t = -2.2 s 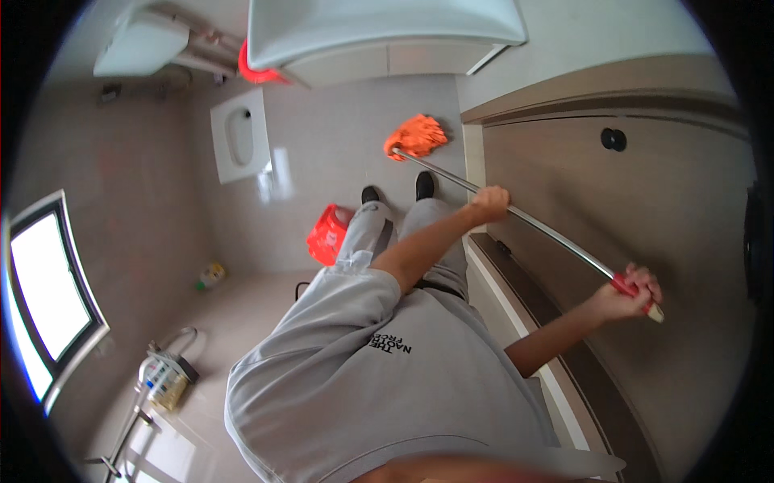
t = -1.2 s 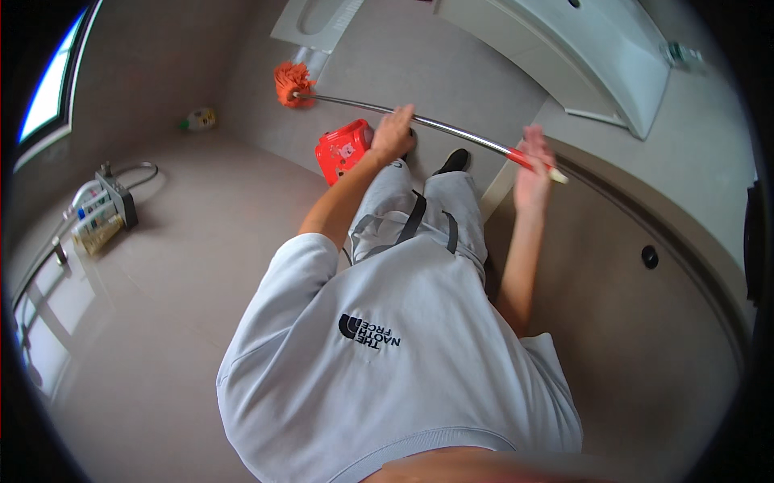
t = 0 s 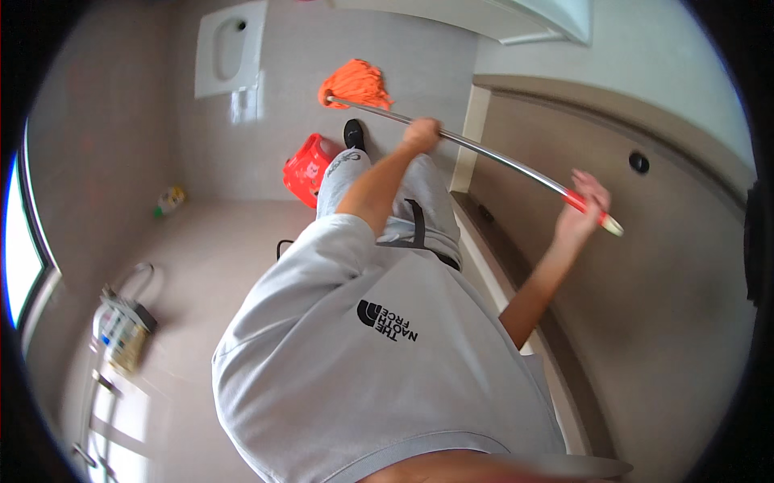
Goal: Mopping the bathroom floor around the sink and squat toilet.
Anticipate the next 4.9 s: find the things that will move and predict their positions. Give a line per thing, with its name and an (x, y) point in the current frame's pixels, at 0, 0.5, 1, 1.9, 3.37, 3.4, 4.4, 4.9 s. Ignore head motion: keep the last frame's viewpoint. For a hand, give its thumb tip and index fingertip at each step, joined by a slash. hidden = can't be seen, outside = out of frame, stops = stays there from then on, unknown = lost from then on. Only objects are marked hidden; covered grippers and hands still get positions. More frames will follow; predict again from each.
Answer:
orange string mop with metal pole and red grip: (402, 118) (261, 139) (389, 105) (466, 122) (518, 127) (533, 134) (363, 99) (325, 119)
left hand: (440, 136)/(438, 133) (282, 145)/(262, 129) (417, 128)/(415, 100) (494, 156)/(491, 149) (514, 156)/(508, 145) (522, 165)/(517, 155) (370, 103)/(367, 100) (315, 111)/(308, 122)
right hand: (590, 192)/(589, 186) (316, 136)/(308, 140) (599, 163)/(610, 156) (636, 248)/(639, 250) (657, 269)/(657, 269) (655, 286)/(655, 287) (549, 91)/(531, 83) (402, 113)/(347, 84)

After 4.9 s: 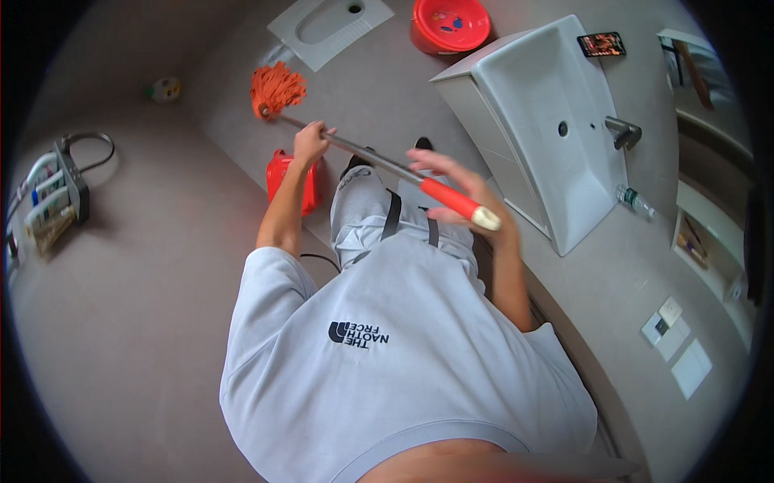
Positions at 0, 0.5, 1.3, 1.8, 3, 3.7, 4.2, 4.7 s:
orange string mop with metal pole and red grip: (336, 141) (371, 188) (410, 191) (420, 184) (460, 283) (348, 160) (421, 225) (470, 294)
left hand: (335, 130)/(322, 133) (374, 157)/(370, 160) (412, 170)/(408, 176) (421, 175)/(410, 177) (435, 269)/(431, 261) (335, 161)/(338, 145) (405, 223)/(409, 220) (445, 306)/(449, 305)
right hand: (433, 208)/(419, 164) (587, 55)/(581, 47) (527, 203)/(492, 196) (520, 279)/(532, 282) (496, 386)/(486, 386) (424, 223)/(417, 227) (491, 309)/(482, 312) (507, 401)/(499, 396)

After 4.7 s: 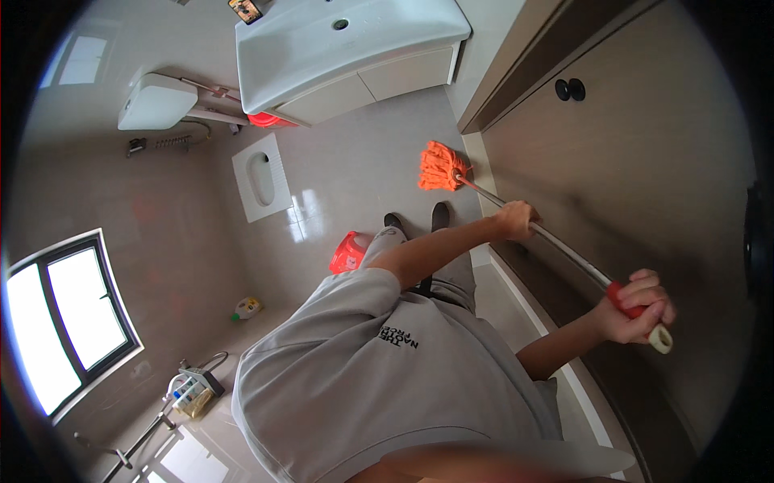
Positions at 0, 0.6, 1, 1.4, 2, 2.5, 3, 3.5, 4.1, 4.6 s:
orange string mop with metal pole and red grip: (497, 202) (357, 216) (313, 246) (366, 226) (497, 235) (336, 228) (295, 251) (451, 216) (464, 231) (299, 248)
left hand: (530, 230)/(538, 222) (402, 208)/(404, 208) (326, 240)/(325, 237) (413, 208)/(419, 199) (536, 261)/(537, 254) (385, 216)/(383, 213) (337, 240)/(321, 231) (508, 225)/(497, 211) (517, 251)/(511, 237) (335, 235)/(330, 231)
right hand: (660, 301)/(642, 303) (473, 181)/(464, 183) (344, 235)/(340, 241) (510, 200)/(512, 192) (651, 344)/(652, 346) (430, 201)/(429, 190) (352, 220)/(345, 219) (654, 271)/(649, 256) (636, 309)/(641, 306) (358, 225)/(354, 226)

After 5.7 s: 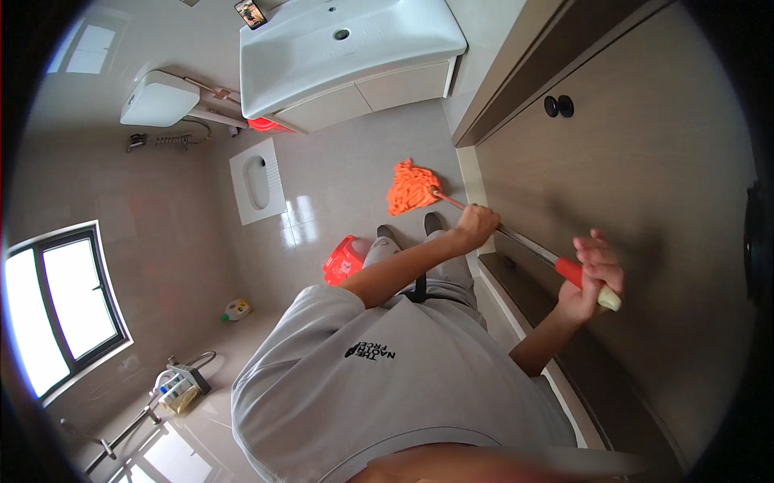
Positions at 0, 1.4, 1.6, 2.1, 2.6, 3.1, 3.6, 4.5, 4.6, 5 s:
orange string mop with metal pole and red grip: (498, 226) (326, 221) (387, 207) (507, 234) (395, 216) (324, 232) (454, 194) (343, 215) (312, 230) (282, 248)
left hand: (490, 227)/(487, 226) (356, 219)/(355, 217) (420, 211)/(420, 211) (538, 268)/(532, 258) (440, 221)/(441, 219) (336, 239)/(331, 229) (505, 207)/(499, 204) (394, 200)/(393, 199) (355, 210)/(355, 208) (317, 235)/(298, 228)
right hand: (589, 262)/(585, 268) (403, 199)/(401, 212) (518, 200)/(513, 210) (641, 321)/(640, 317) (535, 212)/(531, 214) (373, 211)/(368, 217) (633, 197)/(626, 195) (442, 151)/(434, 152) (375, 163)/(368, 166) (323, 222)/(317, 223)

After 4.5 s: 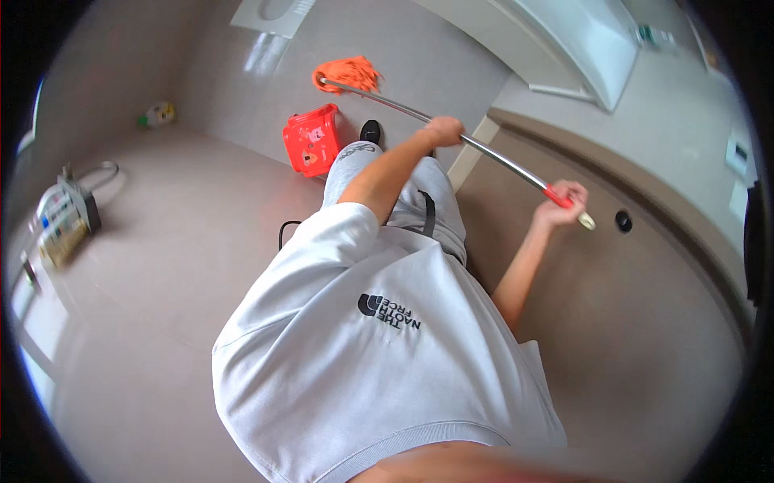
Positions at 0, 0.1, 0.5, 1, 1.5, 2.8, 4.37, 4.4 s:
orange string mop with metal pole and red grip: (420, 116) (378, 102) (328, 91) (510, 166) (527, 208) (442, 116) (391, 59) (382, 56)
left hand: (460, 141)/(456, 137) (423, 116)/(420, 113) (362, 103)/(349, 81) (517, 185)/(514, 177) (523, 238)/(520, 229) (454, 140)/(454, 124) (385, 67)/(383, 64) (378, 68)/(375, 65)
right hand: (576, 194)/(571, 187) (544, 152)/(534, 143) (431, 122)/(422, 116) (618, 274)/(625, 267) (597, 333)/(602, 322) (592, 227)/(591, 220) (563, 60)/(543, 53) (546, 58)/(527, 53)

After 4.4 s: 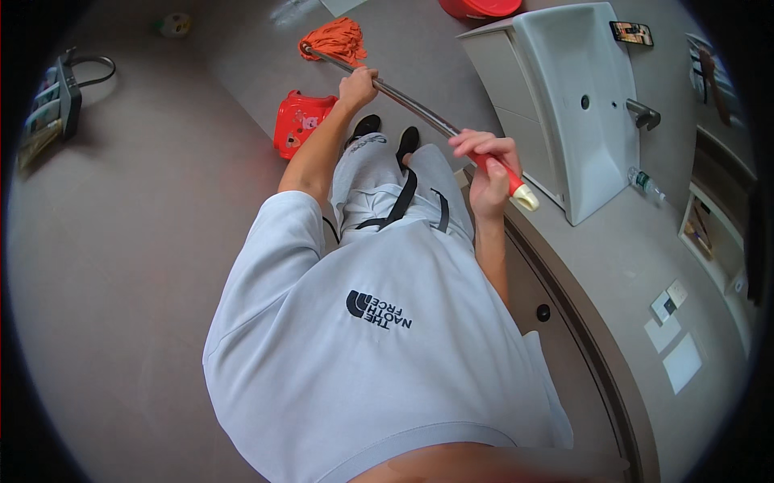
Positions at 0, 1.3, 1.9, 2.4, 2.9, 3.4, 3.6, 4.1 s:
orange string mop with metal pole and red grip: (381, 86) (485, 205) outside outside outside outside outside (272, 35)
left hand: (376, 83)/(375, 79) (459, 201)/(460, 200) (255, 2)/(256, 5) outside/(338, 3) outside outside outside (283, 9)/(283, 20)
right hand: (492, 159)/(480, 150) (518, 361)/(527, 348) outside outside unknown

